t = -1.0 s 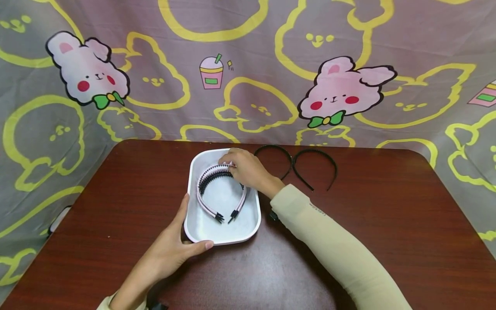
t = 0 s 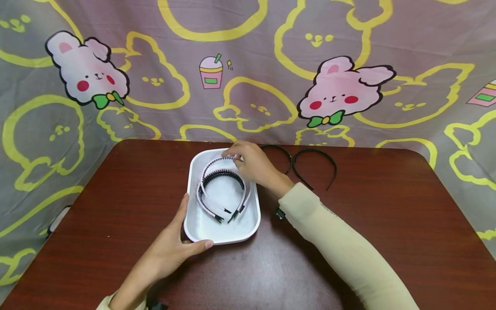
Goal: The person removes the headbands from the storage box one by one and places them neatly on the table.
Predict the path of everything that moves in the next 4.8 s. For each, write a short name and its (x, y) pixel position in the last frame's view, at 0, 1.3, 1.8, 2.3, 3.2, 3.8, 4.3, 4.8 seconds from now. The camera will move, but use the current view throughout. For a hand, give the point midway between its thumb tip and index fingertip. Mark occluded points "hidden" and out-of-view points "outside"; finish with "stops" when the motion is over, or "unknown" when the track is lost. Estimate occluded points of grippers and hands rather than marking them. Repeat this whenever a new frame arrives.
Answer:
pink toothed headband: (226, 183) (265, 171) (286, 166) (309, 166) (341, 168) (354, 170) (360, 171) (361, 172)
right hand: (228, 157) (268, 147) (290, 143) (313, 144) (347, 148) (360, 152) (366, 154) (366, 154)

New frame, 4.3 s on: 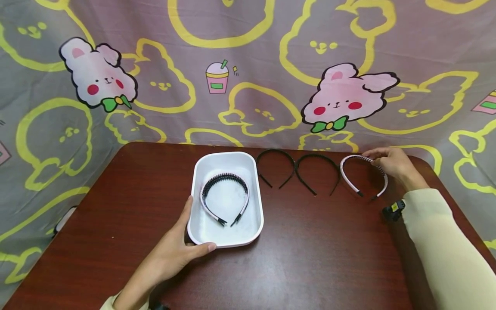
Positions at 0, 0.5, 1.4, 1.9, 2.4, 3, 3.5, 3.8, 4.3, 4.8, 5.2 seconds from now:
right hand: (370, 159) (370, 159) (367, 159) (367, 160) (370, 159) (369, 155) (360, 155) (351, 156) (333, 162) (316, 168) (300, 171)

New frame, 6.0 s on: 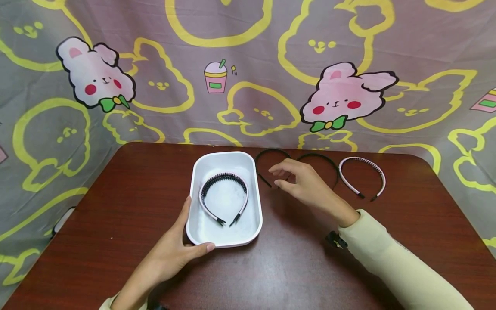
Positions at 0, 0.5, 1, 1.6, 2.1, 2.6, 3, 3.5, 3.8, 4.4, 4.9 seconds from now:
right hand: (272, 177) (257, 177) (244, 172) (236, 169) (229, 171) (224, 172) stops

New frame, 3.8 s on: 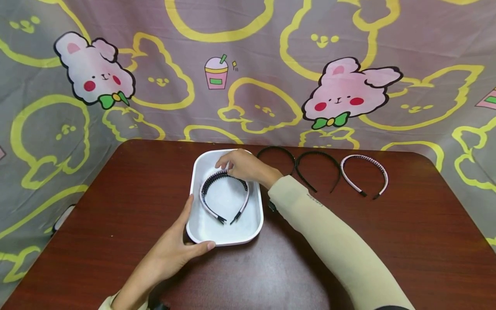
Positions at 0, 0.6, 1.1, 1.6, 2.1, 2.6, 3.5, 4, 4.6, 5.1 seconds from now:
pink toothed headband: (225, 195) (224, 196) (225, 195) (225, 193) (224, 190) (224, 187) (232, 179) (248, 174) (268, 178) (283, 189)
right hand: (222, 169) (224, 169) (223, 168) (223, 167) (222, 163) (224, 159) (235, 151) (250, 147) (271, 152) (286, 163)

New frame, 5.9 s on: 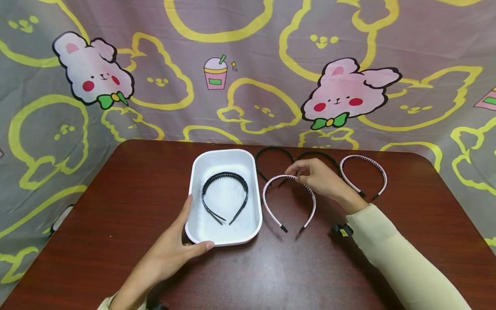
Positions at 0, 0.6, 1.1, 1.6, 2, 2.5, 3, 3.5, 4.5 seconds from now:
pink toothed headband: (289, 202) (286, 211) (283, 212) stops
right hand: (292, 177) (289, 186) (287, 187) (286, 187) (285, 187) (286, 184) (289, 169) (276, 166) (240, 165)

